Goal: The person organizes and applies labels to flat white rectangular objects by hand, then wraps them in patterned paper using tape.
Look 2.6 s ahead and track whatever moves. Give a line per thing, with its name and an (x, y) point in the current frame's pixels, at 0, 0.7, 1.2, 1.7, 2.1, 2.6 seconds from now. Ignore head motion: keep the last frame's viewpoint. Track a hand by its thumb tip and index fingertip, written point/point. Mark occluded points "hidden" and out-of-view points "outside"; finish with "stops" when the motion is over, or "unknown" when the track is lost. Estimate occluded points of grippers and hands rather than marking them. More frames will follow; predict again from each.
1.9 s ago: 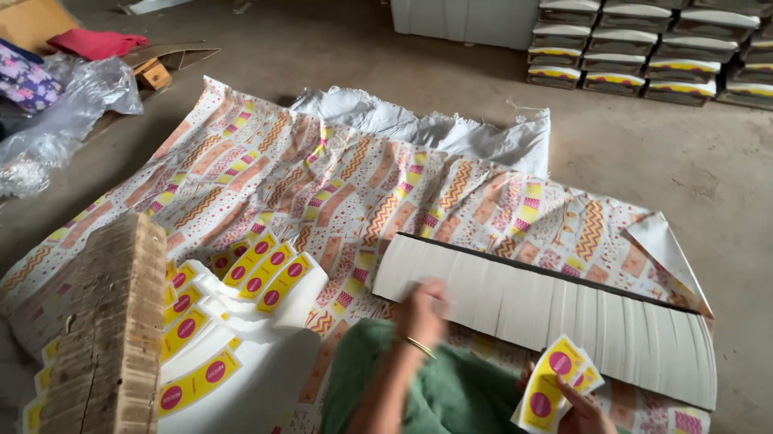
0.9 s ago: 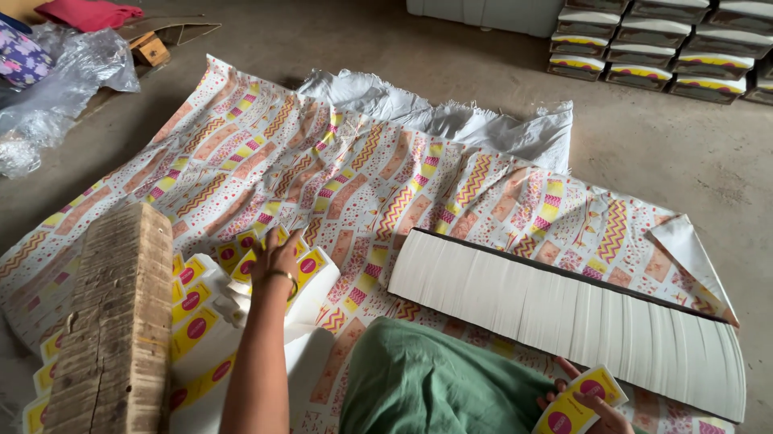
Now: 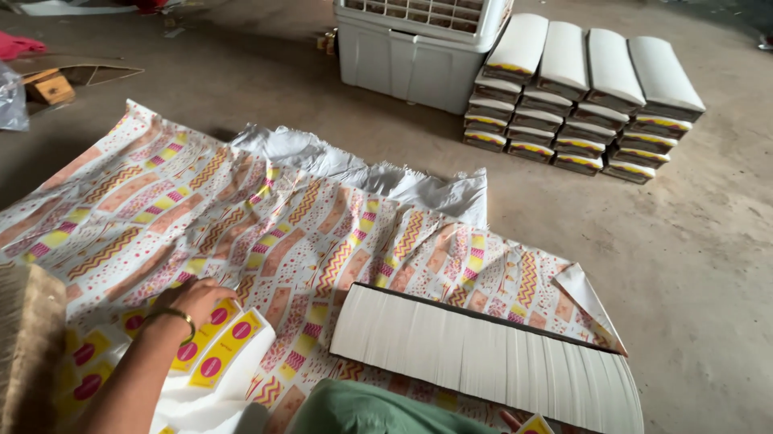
bunch of yellow and pink labels: hidden hidden (428, 338) (243, 308) (250, 320) (306, 355)
yellow and pink curved label: (203, 334) (217, 345) (202, 351) (212, 353) (201, 355) (233, 361)
left hand: (206, 309)/(237, 295) (206, 315)/(211, 297) (185, 296)/(196, 288) (193, 305)/(205, 292) (197, 319)/(200, 302) (197, 320)/(199, 290)

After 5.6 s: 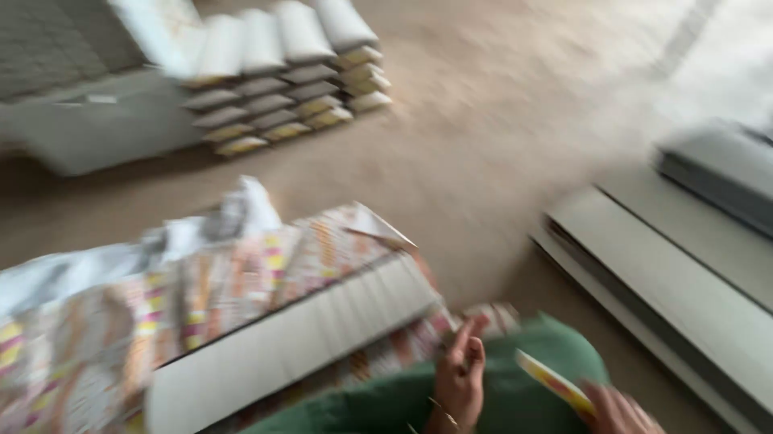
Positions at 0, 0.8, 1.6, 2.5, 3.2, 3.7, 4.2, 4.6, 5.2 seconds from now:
bunch of yellow and pink labels: (556, 383) (564, 412) (424, 317) (416, 290) (414, 282) (413, 275) (392, 261) (397, 275) (413, 288)
left hand: (477, 341)/(474, 315) (533, 400)/(522, 351) (387, 292)/(397, 282) (408, 284)/(375, 250) (394, 279)/(375, 260) (380, 260)/(384, 252) (369, 257)/(374, 247) (370, 262)/(373, 255) (401, 281)/(373, 254)
right hand: (569, 424)/(568, 395) (574, 429)/(580, 397) (411, 298)/(411, 287) (410, 271)/(414, 268) (409, 264)/(412, 263) (399, 256)/(407, 254) (390, 247)/(394, 246) (385, 257)/(388, 255) (405, 271)/(411, 270)

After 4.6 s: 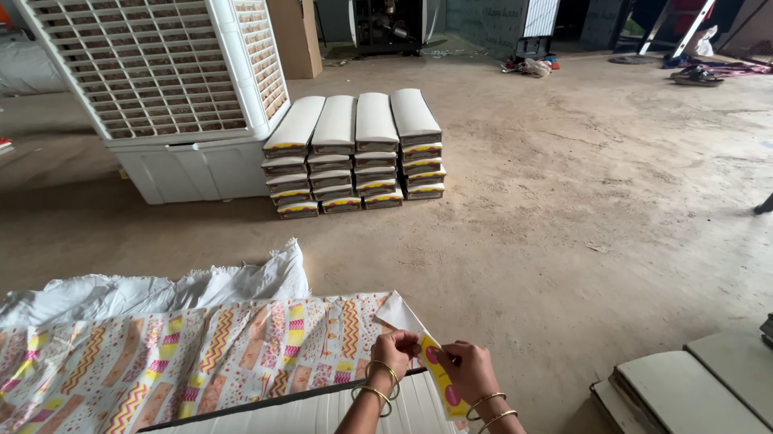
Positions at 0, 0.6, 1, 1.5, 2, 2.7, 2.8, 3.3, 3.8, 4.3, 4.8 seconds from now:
bunch of yellow and pink labels: (442, 375) (458, 394) (456, 396) (452, 393) (455, 397) (449, 394) (448, 394) (454, 403) stops
left hand: (416, 349)/(420, 341) (445, 384)/(421, 342) (456, 379)/(419, 334) (457, 375)/(417, 334) (453, 383)/(413, 336) (446, 387)/(403, 338) (448, 388)/(403, 340) (446, 387)/(401, 339) (448, 389)/(406, 341) (451, 381)/(404, 337) (446, 378)/(407, 337)
right hand: (433, 353)/(437, 350) (452, 371)/(459, 372) (450, 372)/(456, 371) (447, 370)/(449, 370) (455, 404)/(456, 395) (462, 418)/(466, 413) (459, 416)/(464, 414) outside/(469, 432) (455, 399)/(469, 407) (449, 375)/(453, 371) (443, 367)/(446, 369)

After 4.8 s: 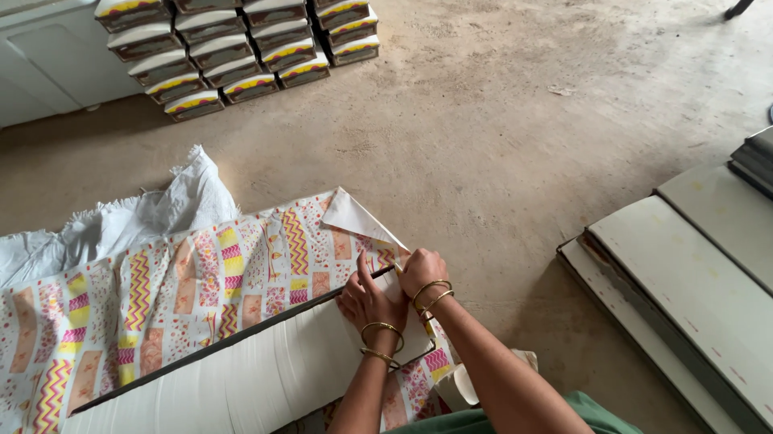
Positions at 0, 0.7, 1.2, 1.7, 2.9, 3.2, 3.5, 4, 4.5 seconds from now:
bunch of yellow and pink labels: (419, 309) (417, 298) (419, 299) (423, 294) (411, 283) (414, 285) (418, 295) (413, 300) (418, 307)
right hand: (405, 271)/(409, 272) (430, 309)/(434, 307) (429, 313)/(434, 307) (437, 314)/(437, 312) (402, 271)/(410, 269) (402, 273)/(407, 269) (409, 265)/(409, 265) (416, 296)/(423, 299) (425, 316)/(431, 316)

